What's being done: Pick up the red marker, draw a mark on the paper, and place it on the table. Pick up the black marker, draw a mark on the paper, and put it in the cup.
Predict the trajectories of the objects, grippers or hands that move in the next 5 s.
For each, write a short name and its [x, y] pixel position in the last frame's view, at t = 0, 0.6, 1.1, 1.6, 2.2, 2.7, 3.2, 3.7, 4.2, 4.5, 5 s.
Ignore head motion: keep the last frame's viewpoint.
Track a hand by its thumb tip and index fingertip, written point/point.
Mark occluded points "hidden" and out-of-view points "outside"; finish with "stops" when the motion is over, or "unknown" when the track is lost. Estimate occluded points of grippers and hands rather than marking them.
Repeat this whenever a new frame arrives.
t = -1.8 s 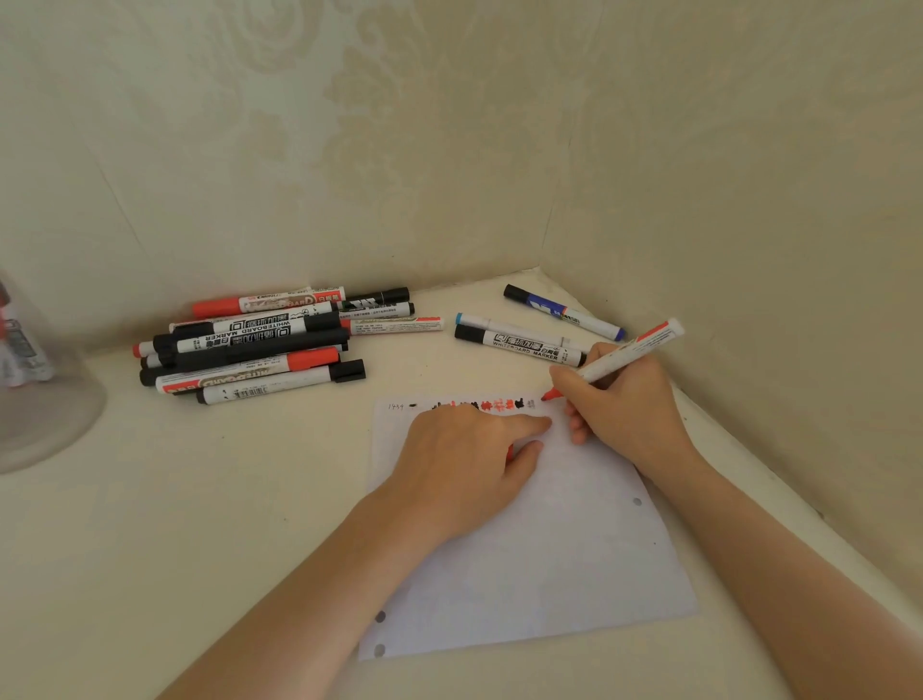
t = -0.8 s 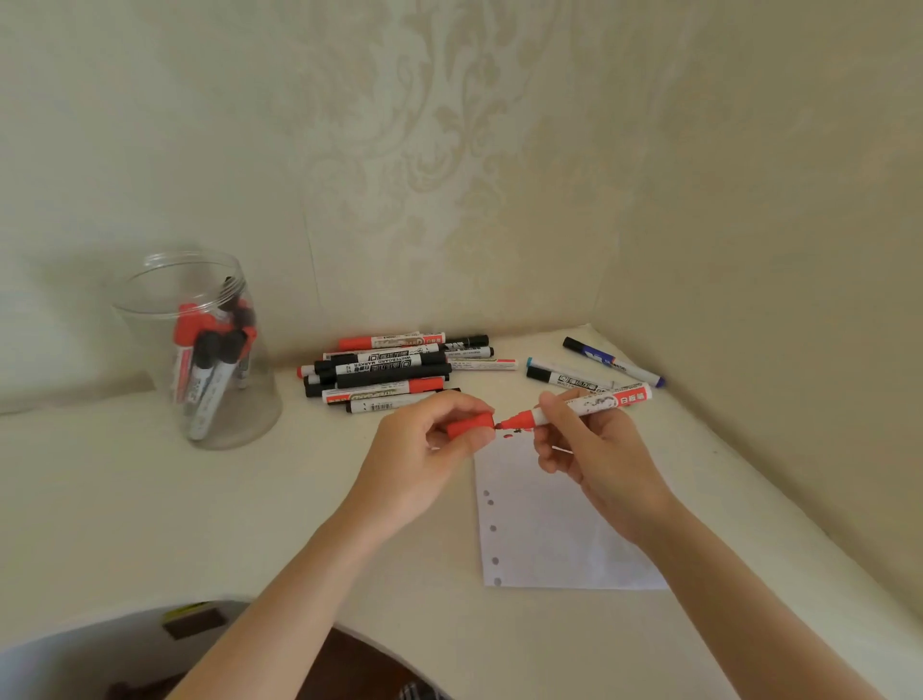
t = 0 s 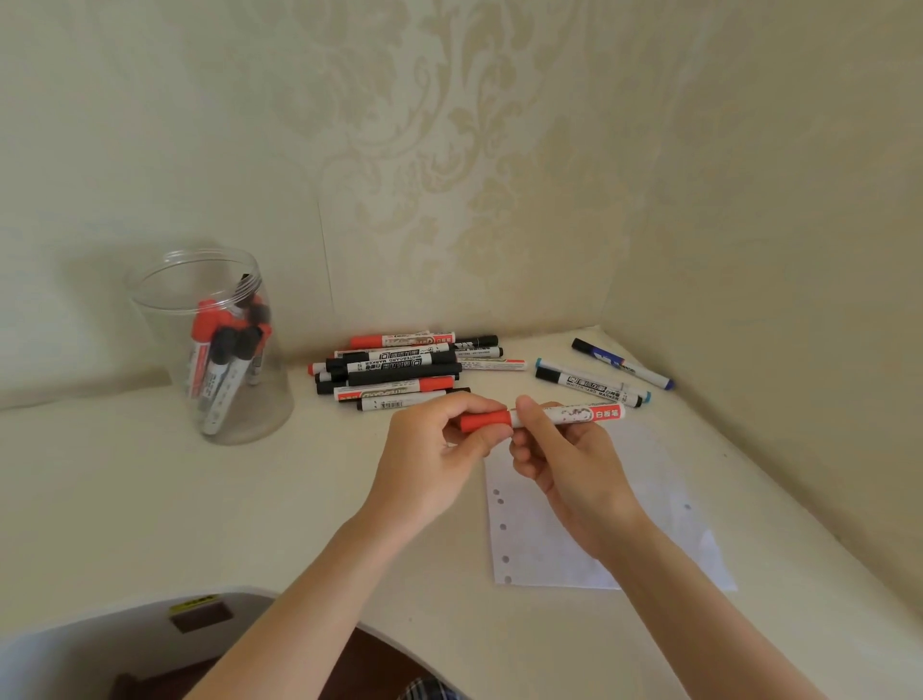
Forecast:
red-capped white marker: [545, 417] [517, 412] [570, 390] [578, 397] stops
black-capped white marker: [407, 400] [407, 400] [407, 400] [427, 407] [509, 394] [550, 426] [567, 422] [637, 407] [655, 399] stops
left hand: [505, 427]/[505, 409] [486, 425]/[487, 401] [393, 423]/[398, 394] [394, 416]/[395, 397] [462, 417]/[456, 370] [523, 440]/[522, 432] [538, 431]/[535, 433] [563, 453]/[537, 395] [590, 451]/[595, 441] [585, 442]/[595, 434] [583, 445]/[594, 438]
right hand: [517, 398]/[507, 425] [527, 401]/[519, 405] [580, 397]/[583, 390] [499, 412]/[492, 399] [501, 391]/[508, 392] [519, 409]/[522, 439] [539, 409]/[544, 446] [620, 387]/[607, 403] [613, 397]/[619, 417] [624, 400]/[631, 422] [621, 405]/[625, 422]

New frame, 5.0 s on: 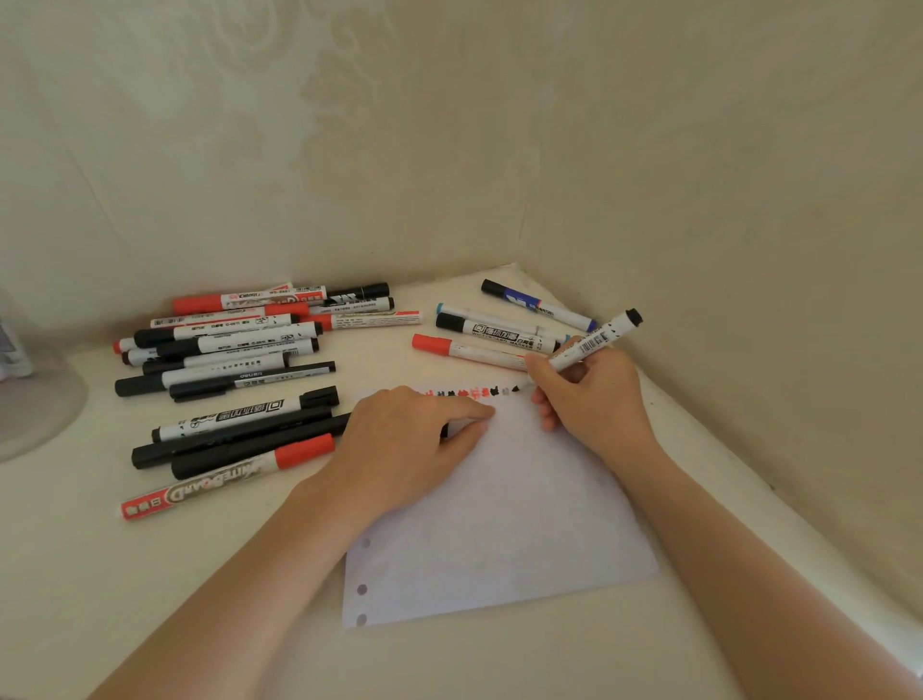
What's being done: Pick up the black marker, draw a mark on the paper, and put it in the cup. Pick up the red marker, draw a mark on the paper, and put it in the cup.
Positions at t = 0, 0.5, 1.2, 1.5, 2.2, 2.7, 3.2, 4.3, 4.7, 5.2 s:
black-capped white marker: [580, 349] [584, 352] [603, 346] [577, 350] [348, 390] [273, 417] outside hidden hidden hidden
red whiteboard marker: [228, 476] [228, 476] [228, 476] [228, 476] [228, 476] [228, 476] [228, 476] [339, 372] [453, 404] [599, 362]
left hand: [483, 413]/[499, 402] [484, 414]/[499, 403] [449, 388]/[456, 407] [407, 390]/[431, 374] [248, 421]/[265, 392] [182, 433]/[192, 395] outside [229, 399]/[252, 359] [383, 437]/[383, 444] [440, 439]/[439, 413]
right hand: [532, 357]/[537, 377] [532, 355]/[540, 380] [551, 339]/[556, 357] [531, 324]/[517, 350] [287, 366]/[293, 428] [206, 395]/[206, 428] [177, 452]/[195, 418] [278, 371]/[286, 385] [371, 408]/[396, 437] [562, 342]/[540, 356]

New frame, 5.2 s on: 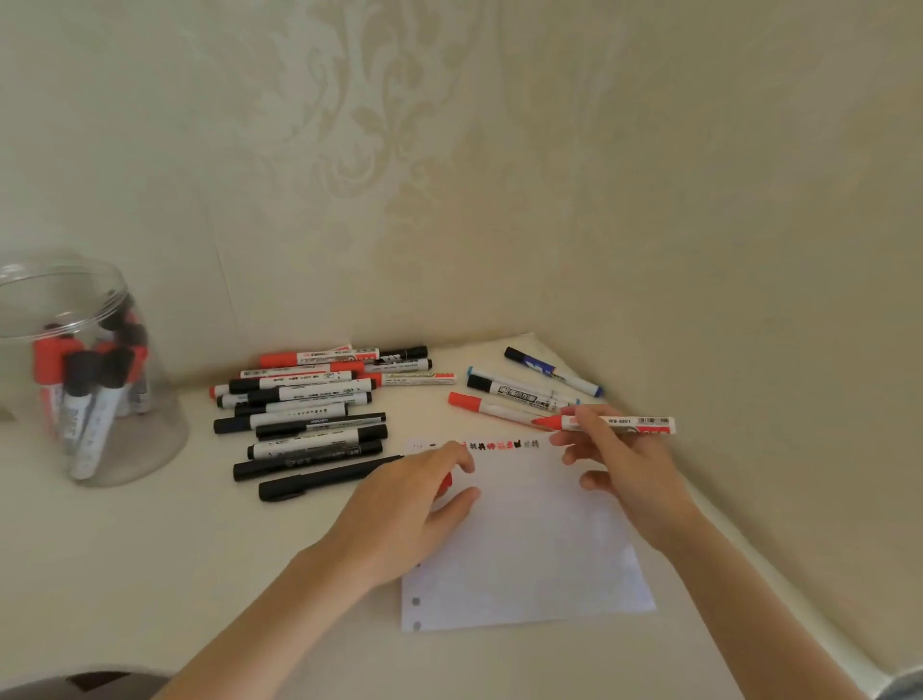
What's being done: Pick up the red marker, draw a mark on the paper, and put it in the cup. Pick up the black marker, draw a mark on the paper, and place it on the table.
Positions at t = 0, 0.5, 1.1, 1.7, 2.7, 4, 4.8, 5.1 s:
red whiteboard marker: [606, 424] [600, 413] [592, 420] [592, 421] [619, 416] [356, 463] [295, 459] [69, 345]
left hand: [482, 481]/[479, 460] [531, 468]/[555, 448] [520, 488]/[551, 484] [519, 489]/[555, 484] [503, 451]/[512, 461] [305, 488]/[306, 461] [256, 468]/[259, 445] [53, 331]/[55, 313]
right hand: [577, 408]/[559, 417] [560, 405]/[560, 436] [553, 424]/[552, 445] [552, 424]/[550, 444] [572, 403]/[571, 415] [326, 442]/[320, 483] [275, 425]/[255, 464] [334, 477]/[333, 446]

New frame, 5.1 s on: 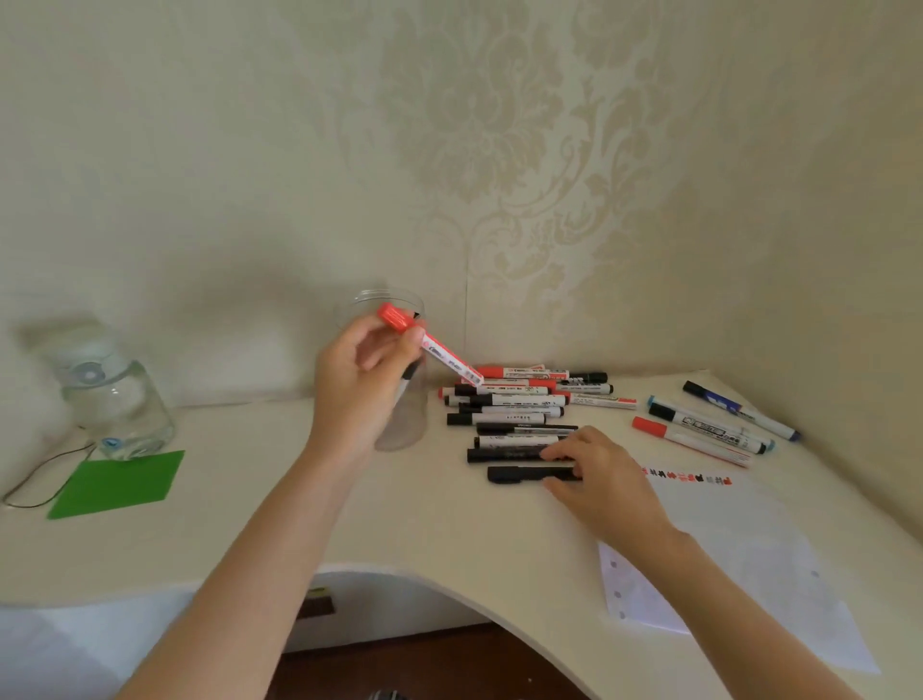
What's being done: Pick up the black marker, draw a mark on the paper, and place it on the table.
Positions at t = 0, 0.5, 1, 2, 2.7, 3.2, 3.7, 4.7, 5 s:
red whiteboard marker: [431, 343] [383, 283] [378, 308] [365, 362] stops
plain all-black marker: [534, 473] [530, 471] [561, 446] [712, 476] [824, 471] [782, 463] [781, 464] [784, 466] [801, 453]
left hand: [415, 334]/[413, 322] [388, 277]/[385, 265] [387, 303]/[382, 292] [690, 477]/[702, 477] [754, 522]/[761, 518] [746, 527]/[748, 524] [744, 527]/[745, 526] [743, 528]/[745, 522] [709, 468]/[713, 482]
right hand: [545, 469]/[542, 444] [529, 461]/[525, 447] [567, 449]/[567, 436] [699, 449]/[705, 479] [761, 452]/[774, 468] [737, 458]/[749, 472] [735, 461]/[744, 476] [739, 470]/[750, 481] [757, 432]/[747, 439]

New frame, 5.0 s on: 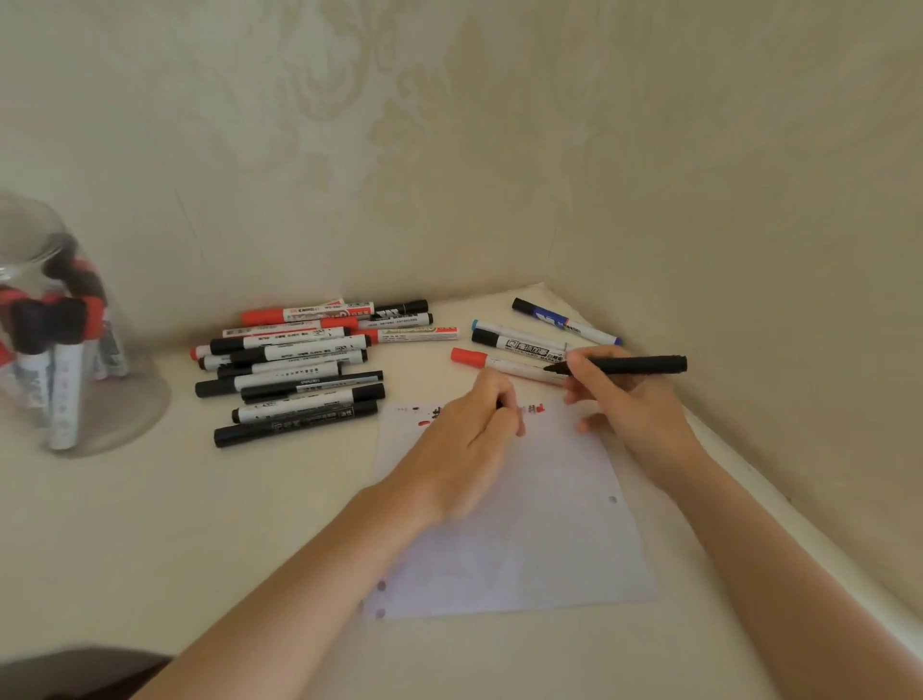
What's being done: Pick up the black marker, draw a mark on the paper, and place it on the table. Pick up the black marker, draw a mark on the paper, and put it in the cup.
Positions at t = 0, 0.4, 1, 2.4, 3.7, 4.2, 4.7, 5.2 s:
plain all-black marker: [617, 365] [539, 398] [428, 431] [444, 385] [489, 366] stops
black marker with printed barrel: [296, 423] [296, 423] [296, 423] [296, 423] [467, 430] [618, 381] [611, 374] [606, 377]
left hand: [512, 406]/[519, 420] [407, 429]/[424, 406] [357, 459]/[361, 432] [342, 417]/[336, 371] [427, 455]/[443, 442] [469, 424]/[478, 421] [538, 452]/[564, 446] [542, 458]/[559, 454]
right hand: [570, 350]/[564, 360] [505, 381]/[494, 398] [406, 407]/[420, 443] [456, 395]/[454, 381] [423, 415]/[424, 440] [587, 355]/[559, 372] [562, 380]/[569, 399] [559, 382]/[562, 395]

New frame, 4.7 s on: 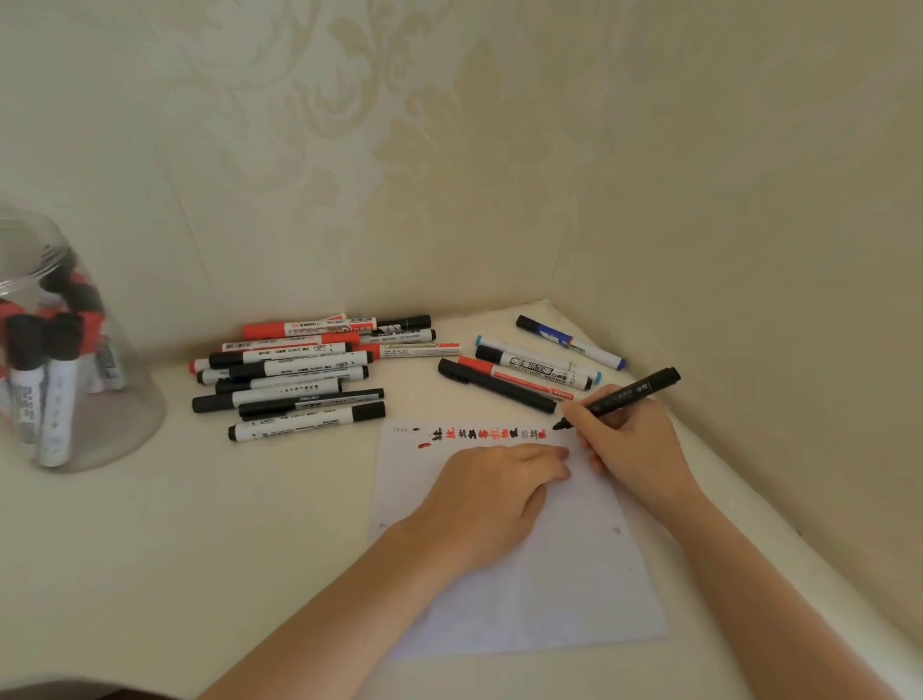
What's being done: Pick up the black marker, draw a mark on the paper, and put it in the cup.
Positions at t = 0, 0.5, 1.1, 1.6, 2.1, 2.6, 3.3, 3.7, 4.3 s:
black marker with printed barrel: [617, 398] [612, 401] [608, 401] [611, 401] [613, 392] [459, 409] [362, 428] [364, 426] outside
left hand: [542, 477]/[569, 470] [547, 483]/[563, 479] [546, 482]/[562, 478] [545, 484]/[562, 478] [475, 407]/[501, 401] [348, 456]/[347, 423] [298, 444]/[301, 414] [300, 447]/[301, 414] outside
right hand: [567, 403]/[574, 421] [564, 405]/[567, 418] [562, 411]/[565, 422] [566, 409]/[567, 419] [564, 382]/[550, 392] [415, 397]/[396, 421] [324, 409]/[317, 445] [315, 416]/[326, 441] [282, 403]/[289, 392]

